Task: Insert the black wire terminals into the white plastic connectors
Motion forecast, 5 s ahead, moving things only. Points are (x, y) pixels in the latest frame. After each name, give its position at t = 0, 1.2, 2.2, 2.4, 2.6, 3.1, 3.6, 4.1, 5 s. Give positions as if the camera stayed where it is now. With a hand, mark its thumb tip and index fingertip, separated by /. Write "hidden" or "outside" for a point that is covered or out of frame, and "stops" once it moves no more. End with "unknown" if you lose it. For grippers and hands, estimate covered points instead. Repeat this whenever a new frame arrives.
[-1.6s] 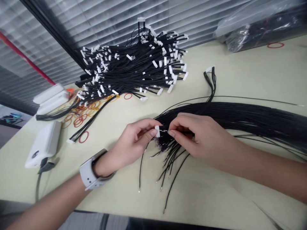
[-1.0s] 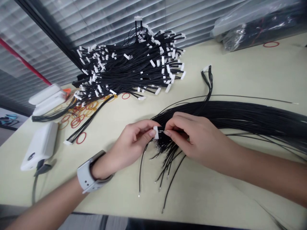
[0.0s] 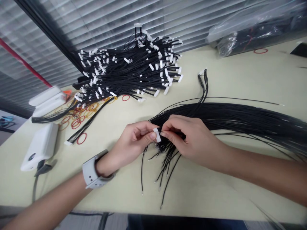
black wire harness with white connectors: (157, 135) (155, 128) (155, 129) (156, 130) (156, 130) (157, 131) (160, 135) (159, 139) (158, 130)
black wire with metal terminal: (161, 133) (164, 126) (162, 132) (162, 128) (162, 130) (162, 130) (163, 135) (163, 132) (163, 128)
left hand: (160, 133)/(163, 135) (158, 126)/(161, 126) (159, 126)/(163, 127) (160, 127)/(163, 127) (160, 128)/(164, 128) (161, 129)/(164, 129) (161, 136)/(164, 135) (161, 140)/(165, 144) (158, 129)/(162, 128)
right hand: (166, 131)/(166, 136) (171, 123)/(169, 128) (167, 131)/(168, 134) (167, 127)/(168, 131) (166, 130)/(168, 133) (166, 130)/(169, 134) (166, 132)/(168, 137) (165, 137)/(165, 143) (170, 128)/(170, 133)

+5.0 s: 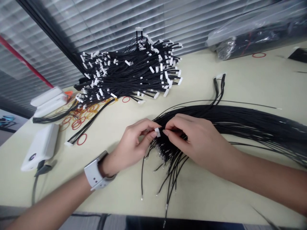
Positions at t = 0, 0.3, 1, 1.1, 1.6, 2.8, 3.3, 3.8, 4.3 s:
black wire harness with white connectors: (158, 132) (157, 134) (158, 134) (157, 135) (157, 134) (149, 125) (152, 129) (155, 131) (156, 133)
left hand: (158, 132)/(161, 131) (157, 133)/(163, 133) (159, 134)/(164, 133) (159, 133)/(163, 132) (158, 132)/(163, 132) (150, 123)/(153, 124) (153, 126)/(156, 128) (156, 131)/(159, 129) (157, 133)/(162, 131)
right hand: (170, 131)/(169, 136) (167, 132)/(167, 138) (169, 134)/(170, 139) (169, 134)/(170, 138) (168, 133)/(168, 138) (181, 143)/(176, 149) (170, 130)/(169, 133) (169, 131)/(173, 138) (172, 133)/(171, 138)

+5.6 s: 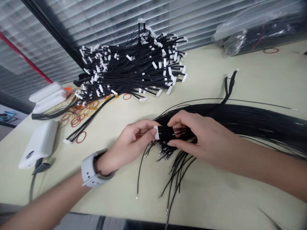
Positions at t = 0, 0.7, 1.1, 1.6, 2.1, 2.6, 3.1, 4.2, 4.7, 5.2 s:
black wire harness with white connectors: (157, 132) (155, 128) (154, 127) (150, 127) (153, 130) (156, 132) (157, 134) stops
left hand: (159, 131)/(164, 130) (154, 131)/(161, 125) (157, 129)/(158, 126) (154, 126)/(155, 124) (157, 129)/(159, 127) (160, 132)/(162, 127) (161, 134)/(164, 129) (162, 135)/(164, 130) stops
right hand: (172, 137)/(171, 132) (192, 144)/(180, 149) (186, 138)/(176, 144) (173, 132)/(178, 138) (172, 131)/(178, 135) (170, 131)/(177, 136) (170, 134)/(178, 138) (170, 133)/(175, 138) (172, 135)/(176, 141) (170, 134)/(174, 139)

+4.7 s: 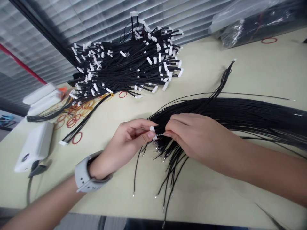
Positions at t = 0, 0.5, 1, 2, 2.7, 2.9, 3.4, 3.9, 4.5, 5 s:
black wire harness with white connectors: (153, 132) (154, 133) (154, 133) (152, 130) (154, 132) (151, 129) (148, 126) (148, 127) (151, 129) (153, 132)
black wire with metal terminal: hidden hidden hidden hidden hidden hidden hidden (163, 127) (161, 127) (159, 133)
left hand: (157, 133)/(160, 127) (158, 134)/(160, 129) (158, 134)/(161, 129) (155, 132)/(158, 127) (159, 133)/(160, 130) (156, 130)/(158, 125) (152, 126)/(155, 122) (152, 126)/(155, 122) (155, 129)/(158, 125) (157, 134)/(161, 128)
right hand: (168, 132)/(172, 138) (165, 132)/(170, 137) (165, 132)/(168, 137) (166, 129)/(163, 135) (167, 132)/(166, 138) (168, 126)/(170, 130) (186, 140)/(174, 149) (173, 126)/(171, 130) (167, 126)/(167, 130) (165, 132)/(165, 137)

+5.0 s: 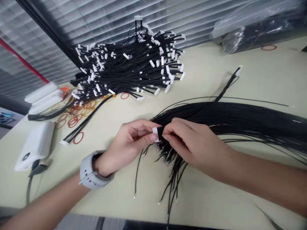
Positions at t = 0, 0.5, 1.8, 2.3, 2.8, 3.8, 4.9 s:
black wire harness with white connectors: (156, 134) (150, 125) hidden hidden hidden hidden hidden
black wire harness with white connectors: (88, 119) (88, 119) (88, 119) (88, 119) (88, 119) (88, 119) (19, 61)
left hand: (159, 136)/(164, 131) (154, 124)/(156, 123) (207, 121)/(206, 99) (199, 117)/(205, 100) (182, 117)/(182, 108) (119, 103)/(125, 101) outside
right hand: (167, 134)/(167, 139) (186, 119)/(184, 121) unknown

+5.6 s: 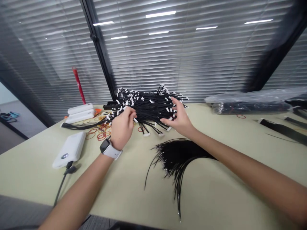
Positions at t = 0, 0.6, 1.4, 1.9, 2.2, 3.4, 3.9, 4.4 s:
black wire harness with white connectors: (151, 119) (182, 132) (192, 130) (193, 130) (194, 130) (187, 133) stops
left hand: (134, 114)/(136, 113) (157, 145)/(158, 136) (161, 143)/(161, 144) (164, 138)/(166, 138) (165, 140)/(168, 137) stops
right hand: (163, 118)/(167, 104) (205, 127)/(206, 129) (187, 154)/(185, 160) (182, 150)/(184, 153) (185, 149)/(183, 153) (185, 177)/(184, 175) (194, 155)/(188, 161) (185, 152)/(183, 157)

